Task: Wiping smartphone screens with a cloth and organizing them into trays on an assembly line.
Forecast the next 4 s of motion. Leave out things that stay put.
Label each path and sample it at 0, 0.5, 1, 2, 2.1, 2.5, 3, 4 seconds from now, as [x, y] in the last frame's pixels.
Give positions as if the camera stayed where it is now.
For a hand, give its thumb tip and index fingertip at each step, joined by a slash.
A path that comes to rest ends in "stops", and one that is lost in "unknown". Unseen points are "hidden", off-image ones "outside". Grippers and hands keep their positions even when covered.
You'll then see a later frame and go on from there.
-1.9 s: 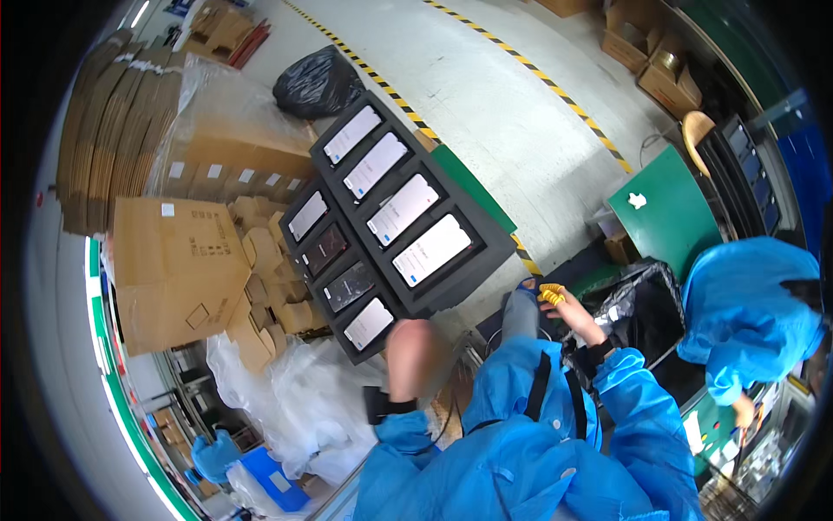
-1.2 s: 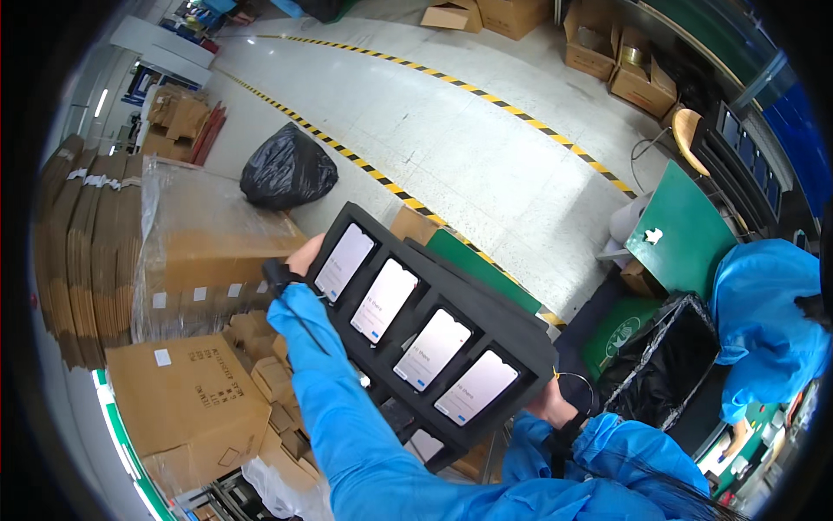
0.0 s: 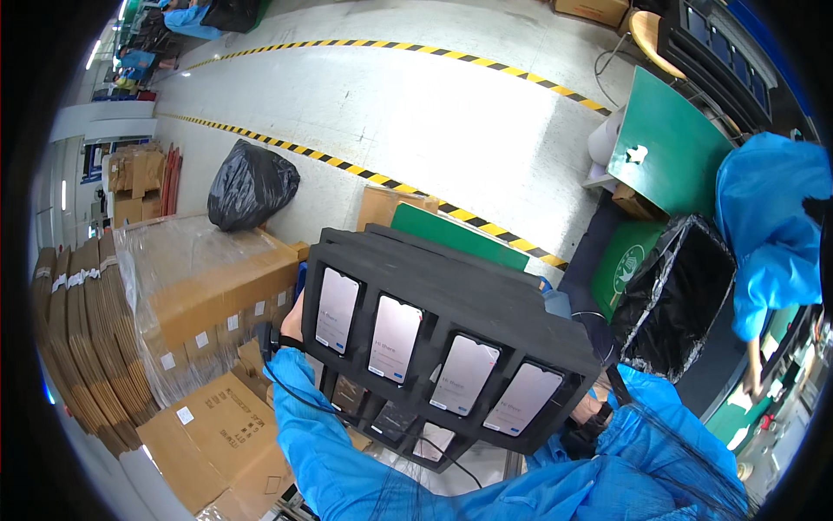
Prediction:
black foam tray: [432, 357] [417, 338] [412, 355] [440, 375] [434, 375] [502, 347] [650, 350] [704, 363]
smartphone: [336, 310] [334, 286] [322, 304] [337, 326] [331, 327] [388, 283] [588, 320] [679, 347]
smartphone: [394, 339] [384, 319] [378, 337] [400, 357] [395, 359] [460, 322] [628, 341] [698, 357]
smartphone: [463, 375] [446, 359] [447, 375] [477, 394] [472, 395] [535, 368] [662, 365] [708, 358]
smartphone: [523, 399] [503, 386] [506, 402] [543, 419] [541, 419] [595, 400] [695, 381] [726, 374]
left hand: [313, 305]/[320, 290] [302, 274]/[310, 268] [316, 280]/[321, 275] [326, 330]/[326, 324] [325, 332]/[324, 326] [366, 345]/[362, 338] [590, 348]/[586, 344] [716, 359]/[719, 336]

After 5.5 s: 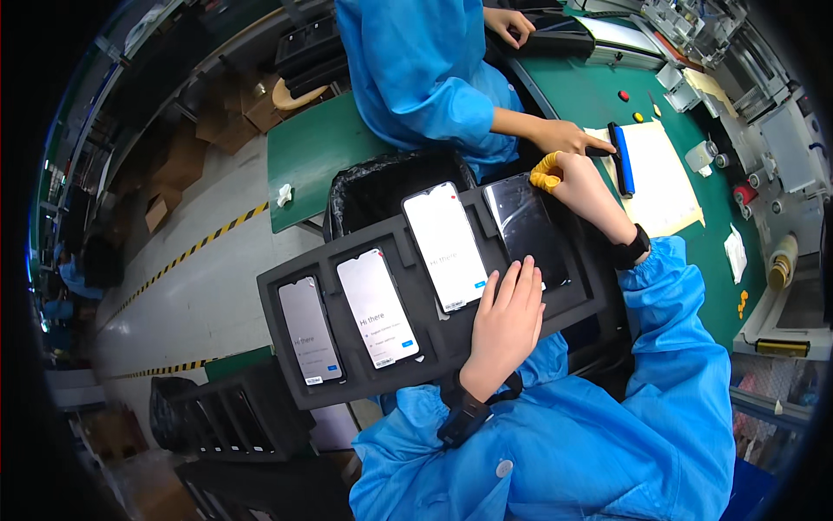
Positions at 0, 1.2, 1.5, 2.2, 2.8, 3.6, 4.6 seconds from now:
smartphone: [310, 331] [310, 331] [310, 331] [306, 327] [299, 317] [305, 313] [306, 311]
smartphone: [377, 309] [377, 309] [380, 300] [359, 297] [359, 297] [359, 297] [375, 285]
clear protective films: [526, 229] [485, 247] [461, 348] [388, 367] [324, 361] [351, 314] [434, 296]
left hand: [538, 306]/[537, 272] [477, 303]/[465, 276] [403, 303]/[355, 299] [342, 310]/[292, 304] [314, 297]/[273, 293] [355, 361]/[341, 344] [415, 336]/[403, 314]
right hand: [538, 179]/[541, 172] [455, 204]/[457, 195] [519, 375]/[510, 361] [436, 357]/[428, 342] [332, 326]/[327, 313] [321, 269]/[317, 261] [401, 236]/[394, 222]

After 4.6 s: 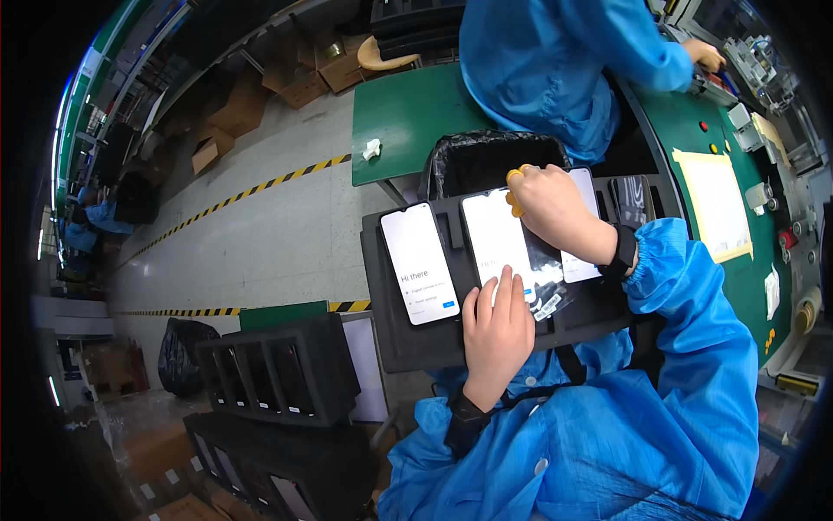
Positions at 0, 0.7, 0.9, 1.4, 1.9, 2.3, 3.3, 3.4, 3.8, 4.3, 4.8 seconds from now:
white wiping cloth: [372, 148] [372, 148] [372, 148] [372, 151] [368, 219] [579, 321] [616, 238] [610, 169] [646, 165] [640, 195] [626, 185]
clear protective films: [544, 271] [478, 96] [457, 181] hidden hidden hidden hidden hidden hidden hidden hidden
left hand: [522, 307]/[516, 282] [424, 112]/[423, 96] [467, 155]/[472, 138] [372, 165]/[374, 156] [355, 244]/[358, 220] [541, 332]/[553, 319] [627, 337]/[631, 326] stops
right hand: [521, 206]/[518, 192] [628, 323]/[622, 285] [633, 297]/[630, 273] [664, 275]/[660, 278] [571, 318]/[565, 290] [582, 343]/[572, 282] [625, 241]/[618, 231] [618, 182]/[611, 167] [644, 177]/[638, 165] [650, 202]/[642, 185] [633, 182]/[625, 173]

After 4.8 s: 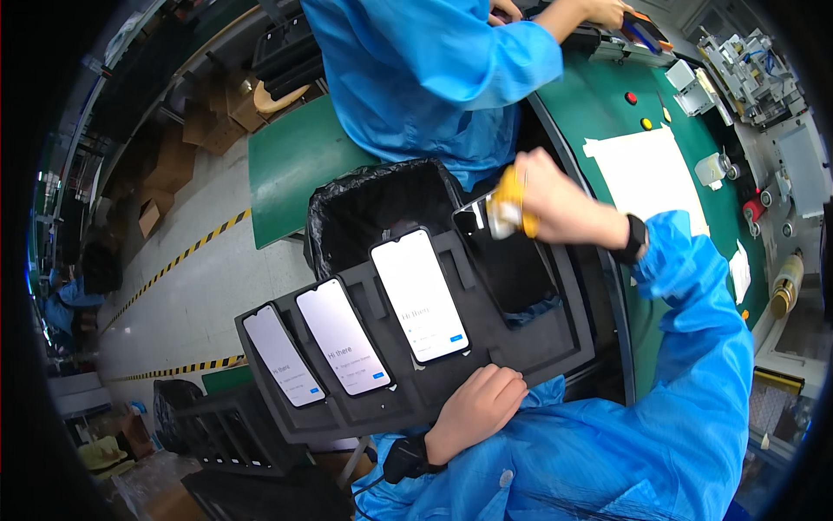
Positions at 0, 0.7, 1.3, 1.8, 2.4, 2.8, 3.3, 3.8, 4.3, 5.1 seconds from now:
black foam tray: [397, 330] [397, 330] [397, 330] [397, 330] [397, 330] [397, 330] [397, 330] [429, 318] [667, 325] [671, 308]
smartphone: [282, 356] [282, 356] [282, 356] [282, 356] [282, 356] [282, 356] [282, 356] [292, 340] [682, 242] [699, 244]
smartphone: [342, 336] [342, 336] [342, 336] [342, 336] [342, 336] [342, 336] [342, 336] [364, 319] [691, 294] [698, 284]
smartphone: [419, 296] [419, 296] [419, 296] [419, 296] [419, 296] [419, 296] [419, 296] [451, 285] [709, 341] [713, 331]
smartphone: [508, 259] [508, 259] [508, 259] [508, 259] [508, 259] [508, 259] [508, 259] [537, 259] [717, 378] [716, 370]
white wiping cloth: [501, 221] hidden hidden [267, 282] [300, 300] [334, 316] [399, 344] [609, 344] [704, 429] [724, 395]
left hand: [523, 396]/[521, 389] [523, 396]/[525, 388] [444, 423]/[447, 411] [441, 426]/[449, 408] [443, 423]/[447, 409] [444, 422]/[449, 408] [313, 409]/[299, 396] [281, 401]/[261, 371] [622, 230]/[648, 201] [674, 271]/[689, 267]
right hand: [513, 214]/[498, 208] [428, 307]/[411, 301] [382, 348]/[377, 344] [332, 254]/[319, 248] [316, 384]/[306, 376] [321, 379]/[312, 374] [487, 276]/[476, 234] [592, 307]/[587, 288] [700, 421]/[702, 413] [713, 396]/[719, 391]

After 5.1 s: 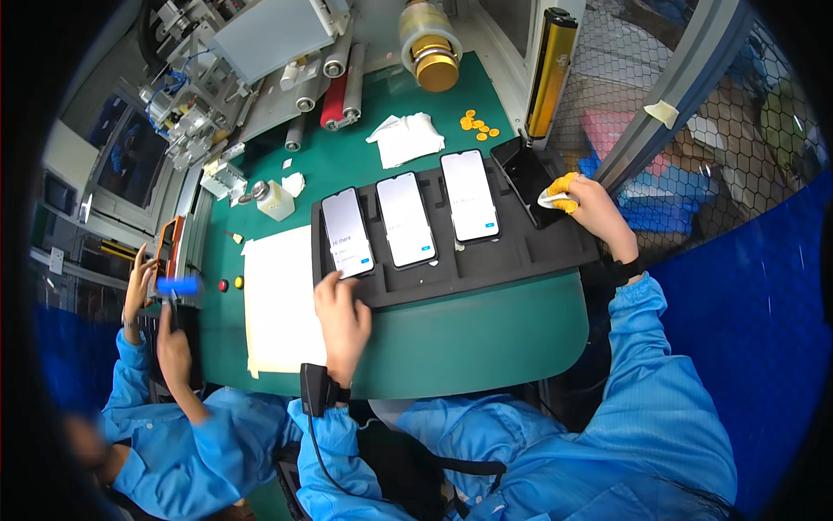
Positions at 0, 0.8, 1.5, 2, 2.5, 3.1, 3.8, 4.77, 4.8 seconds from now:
black foam tray: [445, 234] [424, 224] [424, 224] [424, 224] [424, 224] hidden hidden hidden hidden
smartphone: [405, 219] [391, 245] [391, 245] [391, 245] [391, 245] hidden hidden hidden hidden
smartphone: [469, 195] hidden hidden [439, 257] [439, 257] hidden hidden hidden hidden
smartphone: [530, 181] hidden hidden hidden [331, 398] hidden hidden hidden hidden
smartphone: [363, 520] [363, 520] [363, 520] [363, 520] [356, 510] outside outside stops
smartphone: [348, 486] [348, 486] [348, 486] [348, 486] [340, 482] [320, 479] [310, 501] stops
white wiping cloth: [553, 198] [264, 177] [271, 173] [278, 189] [345, 487] [300, 472] outside hidden hidden
left hand: [354, 305]/[351, 282] [377, 508]/[361, 491] outside/[361, 520] outside [356, 499]/[332, 520] [334, 513]/outside outside outside outside
right hand: [559, 202]/[554, 190] [266, 178]/[259, 170] [280, 169]/[268, 168] [275, 177]/[268, 173] [349, 485]/[340, 486] [305, 470]/[294, 468] outside outside outside

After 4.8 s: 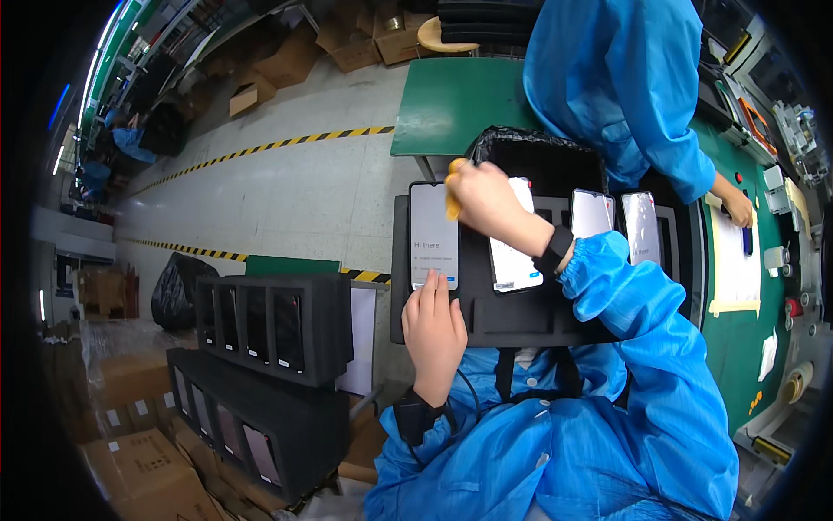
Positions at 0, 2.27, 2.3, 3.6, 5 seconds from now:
smartphone: [435, 236] [453, 230] stops
smartphone: [594, 228] [594, 228] [594, 228] [561, 247] [576, 245]
smartphone: [640, 232] [640, 241] [636, 242] [658, 244] [658, 244]
white wiping cloth: hidden hidden hidden [677, 245] [638, 184]
clear protective films: [436, 234] [633, 235] [630, 235] hidden hidden
left hand: [454, 303]/[442, 279] [641, 304]/[646, 279] [638, 302]/[643, 275] [598, 202]/[605, 177] [601, 348]/[617, 328]
right hand: [457, 207]/[456, 194] [646, 202]/[650, 197] [645, 201]/[649, 196] [679, 252]/[680, 219] [643, 201]/[636, 185]

